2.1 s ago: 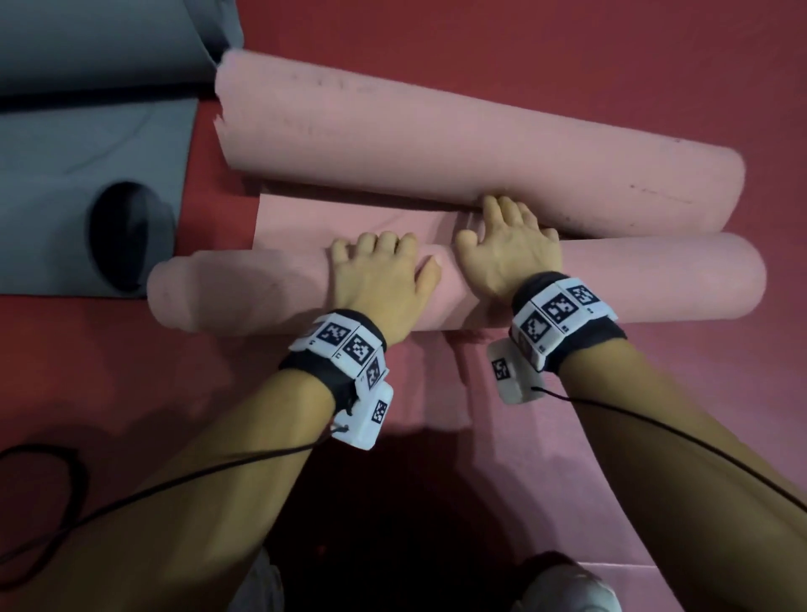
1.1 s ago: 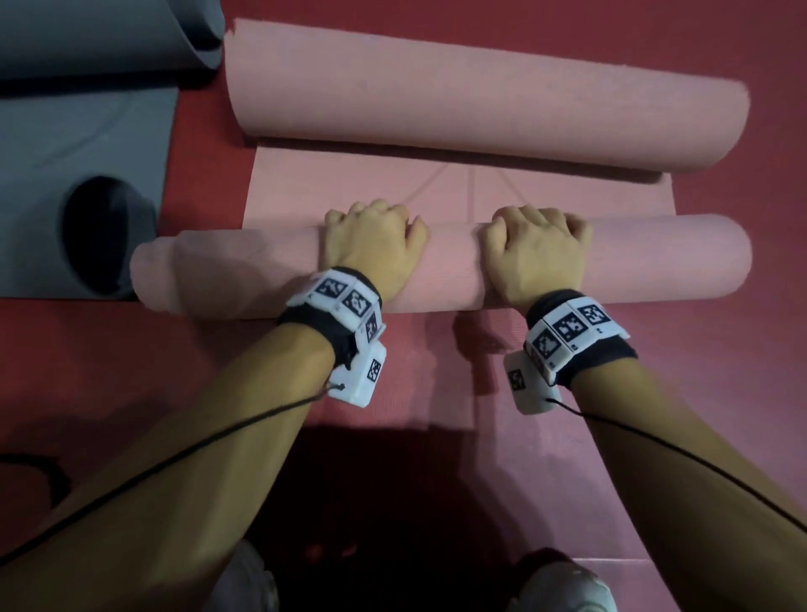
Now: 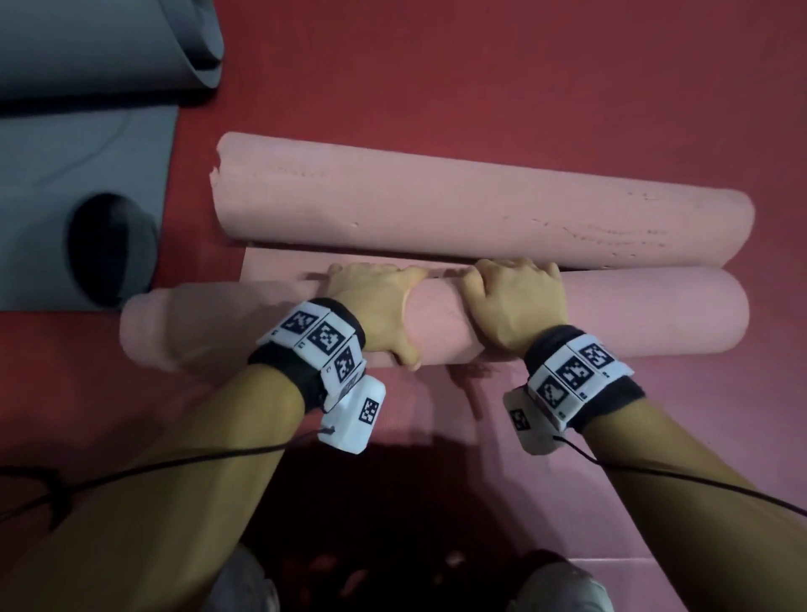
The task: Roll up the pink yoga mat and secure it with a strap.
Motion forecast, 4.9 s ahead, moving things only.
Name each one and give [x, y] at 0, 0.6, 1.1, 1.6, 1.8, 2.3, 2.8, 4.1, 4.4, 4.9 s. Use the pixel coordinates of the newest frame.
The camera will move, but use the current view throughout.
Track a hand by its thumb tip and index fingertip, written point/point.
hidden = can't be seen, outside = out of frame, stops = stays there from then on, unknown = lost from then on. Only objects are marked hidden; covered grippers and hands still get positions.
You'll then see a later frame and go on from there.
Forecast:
pink yoga mat: [448, 297] [453, 290] [451, 274] [448, 248] [447, 245] [448, 245] [453, 297] [458, 252] [456, 241] [454, 241]
left hand: [418, 371]/[423, 277] [444, 289]/[409, 274] [428, 231]/[399, 257] [415, 215]/[394, 235] [416, 204]/[402, 211] [423, 319]/[432, 215] [426, 373]/[437, 273] [439, 215]/[407, 238] [450, 241]/[423, 211] [430, 311]/[427, 218]
right hand: [472, 271]/[480, 294] [472, 262]/[496, 223] [484, 248]/[488, 263] [479, 227]/[485, 237] [476, 218]/[482, 232] [475, 222]/[481, 234] [488, 266]/[505, 264] [493, 221]/[498, 237] [481, 200]/[487, 197] [477, 204]/[483, 227]

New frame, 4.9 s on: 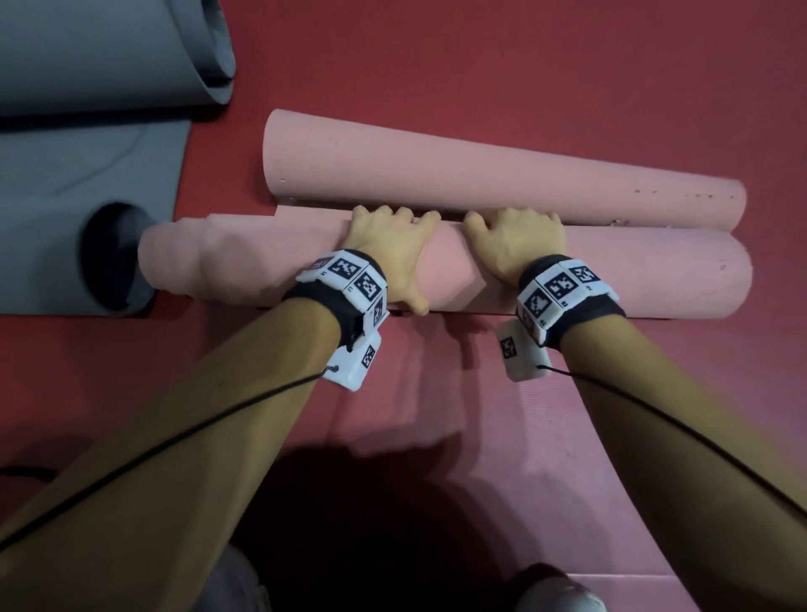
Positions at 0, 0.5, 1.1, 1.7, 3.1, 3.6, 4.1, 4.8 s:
pink yoga mat: [451, 250] [443, 320] [446, 314] [461, 319] [448, 260] [440, 243] [439, 232] [428, 284]
left hand: [427, 318]/[424, 228] [438, 394]/[432, 312] [459, 331]/[427, 297] [452, 325]/[427, 306] [448, 287]/[422, 233] [422, 304]/[415, 205] [418, 291]/[414, 191] [440, 310]/[420, 241]
right hand: [473, 214]/[480, 237] [468, 287]/[476, 308] [458, 284]/[467, 276] [493, 277]/[515, 237] [477, 220]/[480, 192] [468, 208]/[472, 198] [445, 291]/[457, 191] [446, 258]/[457, 256]

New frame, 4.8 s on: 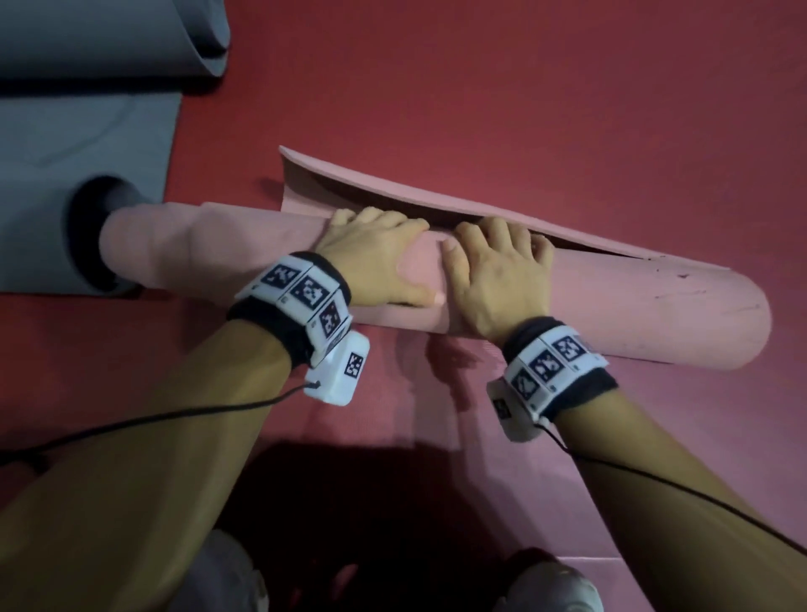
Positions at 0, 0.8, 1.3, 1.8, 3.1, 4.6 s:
pink yoga mat: [431, 271] [439, 236] [457, 219] outside outside outside
left hand: [443, 298]/[423, 227] [407, 201]/[399, 180] [380, 210]/[351, 241] outside unknown
right hand: [451, 245]/[461, 243] [422, 279]/[438, 181] [426, 256]/[464, 166] outside unknown

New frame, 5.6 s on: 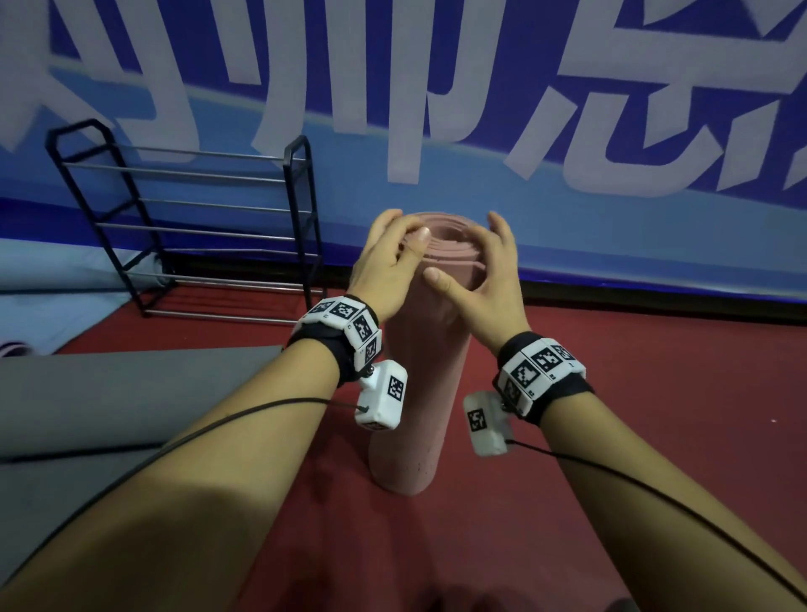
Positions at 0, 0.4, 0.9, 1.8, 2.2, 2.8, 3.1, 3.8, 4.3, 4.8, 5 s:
pink yoga mat: [426, 353] [437, 339] stops
black elastic loop strap: hidden hidden hidden outside outside outside outside [507, 97] [434, 119] [420, 153] [425, 156]
left hand: [421, 232]/[422, 228] [397, 359]/[401, 354] [385, 576]/[388, 582] outside outside outside outside [458, 29]/[421, 85] [382, 129]/[379, 137] [390, 157]/[391, 156] [381, 161]/[388, 155]
right hand: [429, 273]/[459, 236] [452, 374]/[479, 347] outside/[395, 607] outside outside outside outside [544, 168]/[540, 142] [498, 132]/[495, 115] [453, 171]/[447, 158] [464, 176]/[462, 166]

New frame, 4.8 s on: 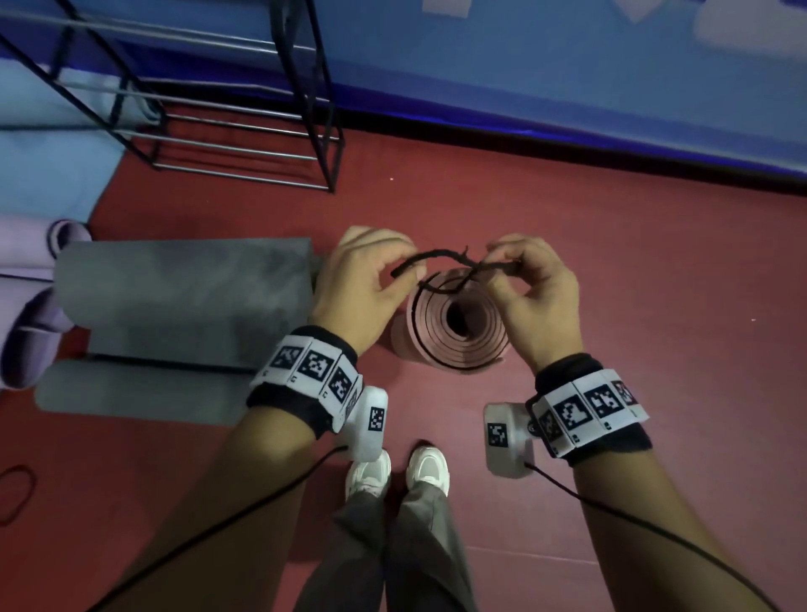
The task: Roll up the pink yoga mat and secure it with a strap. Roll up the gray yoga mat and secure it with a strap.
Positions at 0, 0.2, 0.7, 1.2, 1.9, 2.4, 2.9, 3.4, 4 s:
black elastic loop strap: [454, 268] [459, 272] [458, 310] [468, 344] [473, 365] [456, 377] [448, 360] [431, 377] [442, 399]
left hand: [420, 266]/[421, 261] [409, 270]/[417, 261] [432, 339]/[413, 320] [455, 360]/[414, 355] [454, 368]/[440, 363] [420, 373]/[417, 378] [420, 359]/[418, 362] [405, 377]/[406, 373] [411, 419]/[413, 403]
right hand: [489, 280]/[485, 268] [499, 290]/[499, 282] [502, 310]/[499, 298] [479, 376]/[506, 339] [486, 376]/[514, 384] [479, 376]/[484, 371] [473, 361]/[475, 360] [451, 382]/[453, 376] [468, 419]/[469, 398]

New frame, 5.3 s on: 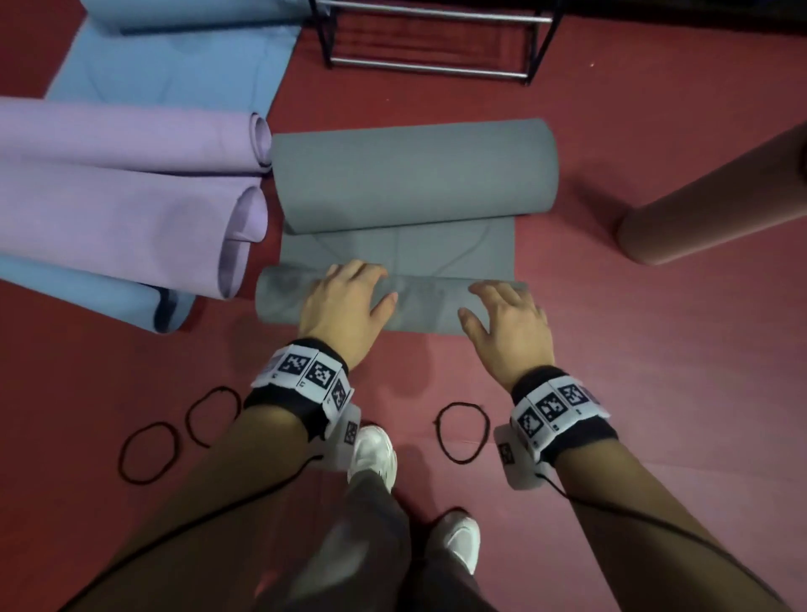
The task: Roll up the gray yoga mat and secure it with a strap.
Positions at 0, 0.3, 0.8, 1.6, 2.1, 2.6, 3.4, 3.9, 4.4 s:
gray yoga mat: [406, 227] [406, 227] [402, 246] [397, 296] [401, 301] [417, 268] [417, 269] [411, 294] [409, 309]
left hand: [389, 295]/[379, 276] [368, 311]/[364, 293] [360, 310]/[351, 287] [345, 374]/[328, 365] [279, 359]/[274, 361] [289, 317]/[289, 315] [369, 366]/[364, 337] [373, 393]/[371, 372] [380, 406]/[376, 391]
right hand: [462, 315]/[470, 296] [415, 326]/[422, 308] [380, 333]/[399, 304] [373, 428]/[359, 381] [368, 416]/[357, 389] [388, 357]/[380, 343] [389, 371]/[387, 339] [393, 397]/[399, 375] [398, 407]/[402, 397]

